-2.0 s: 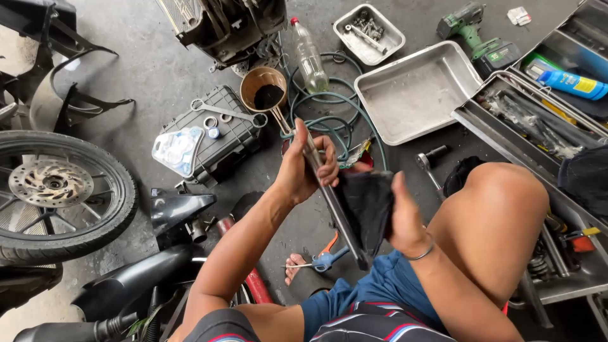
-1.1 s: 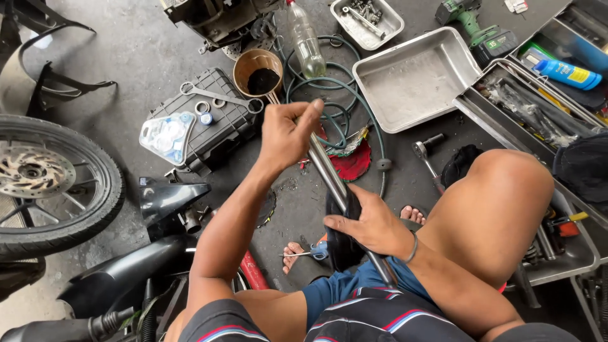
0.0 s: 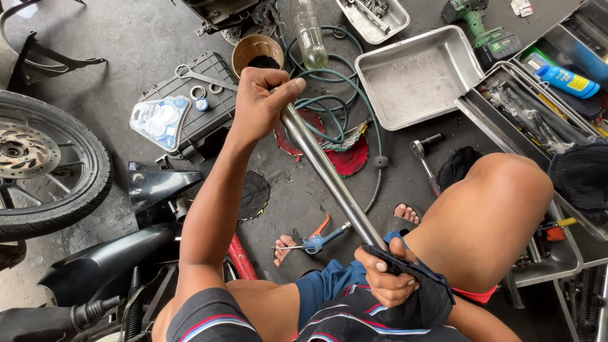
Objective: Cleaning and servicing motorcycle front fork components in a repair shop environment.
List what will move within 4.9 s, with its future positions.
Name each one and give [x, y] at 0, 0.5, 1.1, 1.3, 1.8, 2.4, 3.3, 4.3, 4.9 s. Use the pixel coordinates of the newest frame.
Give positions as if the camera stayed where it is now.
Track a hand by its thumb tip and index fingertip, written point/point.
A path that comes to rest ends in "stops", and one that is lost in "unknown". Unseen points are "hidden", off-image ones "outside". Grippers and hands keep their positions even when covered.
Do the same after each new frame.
chrome fork tube: [334, 182] [323, 181] [322, 182] [322, 182] [329, 184] [331, 178] [317, 174] stops
black cleaning cloth: [418, 288] [374, 278] [376, 284] [372, 286] [398, 291] [404, 284] [347, 267] [356, 276] [370, 278]
left hand: [304, 83]/[273, 105] [300, 84]/[273, 104] [303, 84]/[281, 107] [303, 85]/[276, 106] [309, 87]/[279, 110] [287, 66]/[299, 103] [271, 52]/[279, 97] [284, 62]/[289, 99] [286, 59]/[289, 93]
right hand: [397, 240]/[386, 268] [366, 236]/[340, 254] [368, 241]/[345, 266] [364, 244]/[341, 266] [376, 234]/[368, 269] [375, 228]/[375, 266] [337, 239]/[334, 227] [352, 239]/[324, 245] [362, 232]/[336, 255]

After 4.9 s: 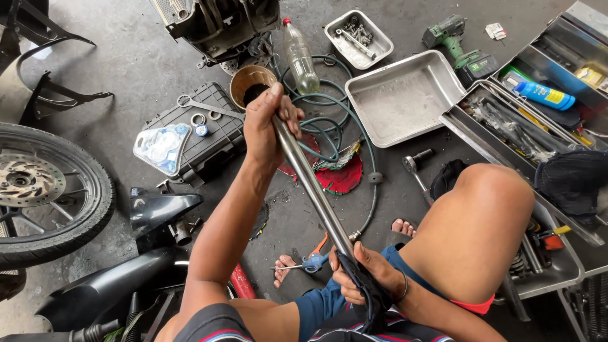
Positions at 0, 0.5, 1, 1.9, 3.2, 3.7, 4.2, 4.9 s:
chrome fork tube: [313, 190] [270, 178] [276, 175] hidden outside [409, 163] outside [254, 26]
black cleaning cloth: [369, 290] [333, 256] [354, 229] [336, 214] [371, 178] [393, 247] [373, 161] [338, 166]
left hand: [279, 86]/[283, 116] [219, 61]/[236, 98] [234, 72]/[256, 121] [373, 153]/[382, 177] [335, 179]/[341, 165] [297, 84]/[295, 67] [321, 150]/[333, 159] [302, 133]/[329, 135]
right hand: [359, 244]/[335, 269] [358, 250]/[347, 216] [380, 218]/[354, 209] [344, 179]/[338, 172] [383, 173]/[379, 161] [385, 237]/[375, 258] [384, 148]/[382, 129] [339, 154]/[350, 138]

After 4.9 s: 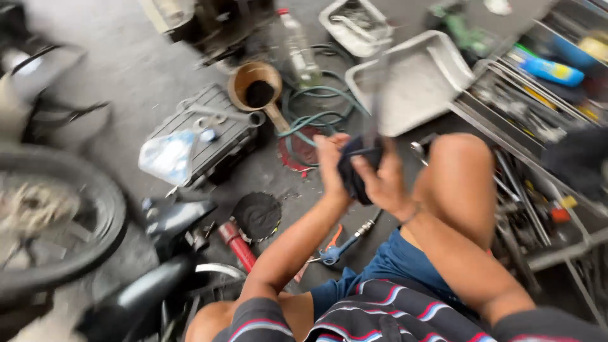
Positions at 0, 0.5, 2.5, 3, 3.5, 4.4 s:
chrome fork tube: [371, 128] [303, 70] [413, 82] [404, 76] [395, 69] [395, 69]
chrome fork tube: outside outside outside hidden hidden [277, 173]
black cleaning cloth: [359, 169] [393, 83] outside outside [519, 175] [325, 205]
left hand: [318, 138]/[345, 137] [263, 65]/[271, 57] [387, 98]/[392, 107] unknown
right hand: [360, 157]/[368, 141] [394, 104]/[398, 90] outside outside [464, 203]/[467, 205] [298, 202]/[298, 182]

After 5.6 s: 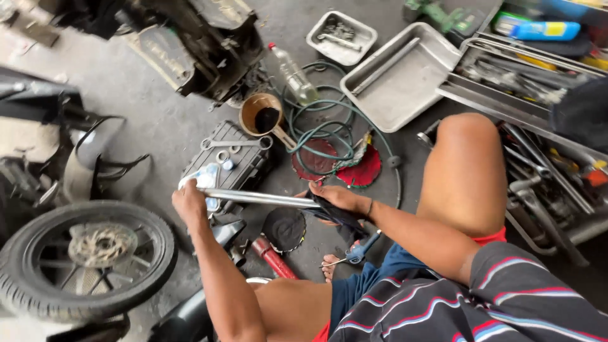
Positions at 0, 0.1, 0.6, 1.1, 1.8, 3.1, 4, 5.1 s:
chrome fork tube: [266, 199] [263, 199] [295, 137] [301, 145] [297, 156] [297, 163] [277, 159] [251, 246]
black cleaning cloth: [337, 215] [329, 219] [292, 152] [304, 112] [293, 132] [287, 117] [291, 186] [331, 241]
left hand: [200, 181]/[204, 192] [207, 179]/[211, 189] [288, 181]/[291, 176] [308, 192]/[297, 193] [309, 190]/[300, 195] [324, 194]/[317, 206] [231, 195]/[239, 194] [159, 231]/[177, 235]
right hand: [309, 184]/[301, 200] [298, 201]/[309, 211] [284, 114]/[279, 119] [290, 69]/[299, 73] [282, 97]/[291, 105] [269, 56]/[263, 84] [265, 154]/[273, 168] [297, 251]/[309, 248]

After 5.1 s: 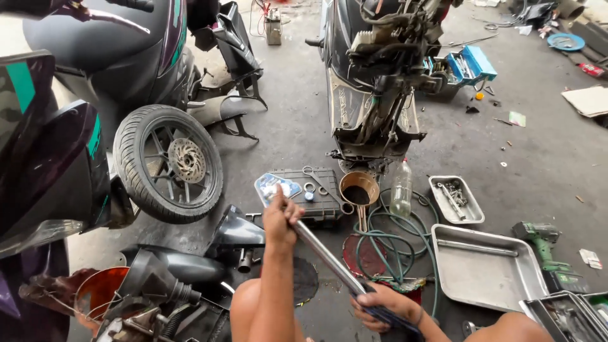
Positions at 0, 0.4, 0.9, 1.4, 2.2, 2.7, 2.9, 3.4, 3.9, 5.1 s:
chrome fork tube: [328, 257] [340, 260] [338, 257] [329, 245] [345, 268] [369, 303] [376, 305] [380, 307] [368, 292] [382, 295]
black cleaning cloth: [391, 317] [363, 308] [368, 310] [376, 270] [380, 327] [369, 293] [381, 288] [371, 274] [386, 306] [382, 273]
left hand: [284, 186]/[290, 200] [325, 202]/[327, 220] [324, 200]/[324, 222] [284, 190]/[289, 213] [312, 199]/[313, 214] [376, 238]/[380, 240] [369, 235]/[378, 247] [357, 230]/[353, 242] [344, 237]/[342, 247] [368, 222]/[369, 233]
right hand: [359, 297]/[362, 305] [337, 279]/[341, 282] [340, 268]/[336, 272] [375, 251]/[356, 244] [362, 309]/[366, 319] [366, 251]/[362, 271] [381, 254]/[356, 270] [357, 249]/[353, 262] [372, 286]/[352, 294] [369, 244]/[364, 261]

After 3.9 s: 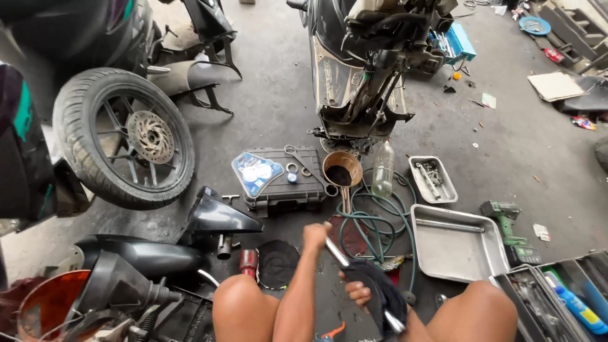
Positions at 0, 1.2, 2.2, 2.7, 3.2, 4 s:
chrome fork tube: [359, 278] [381, 287] [346, 263] [340, 256] [344, 271] [458, 257]
black cleaning cloth: [378, 293] [380, 264] [393, 323] [357, 305] outside [425, 258]
left hand: [333, 224]/[331, 234] [369, 214]/[369, 225] [319, 189]/[319, 206] [315, 189]/[318, 210] [310, 192]/[317, 205] [353, 236]/[345, 234]
right hand: [364, 274]/[344, 282] [366, 234]/[361, 253] [374, 301]/[369, 300] [342, 280]/[348, 279] [365, 318]/[364, 315] [446, 255]/[438, 264]

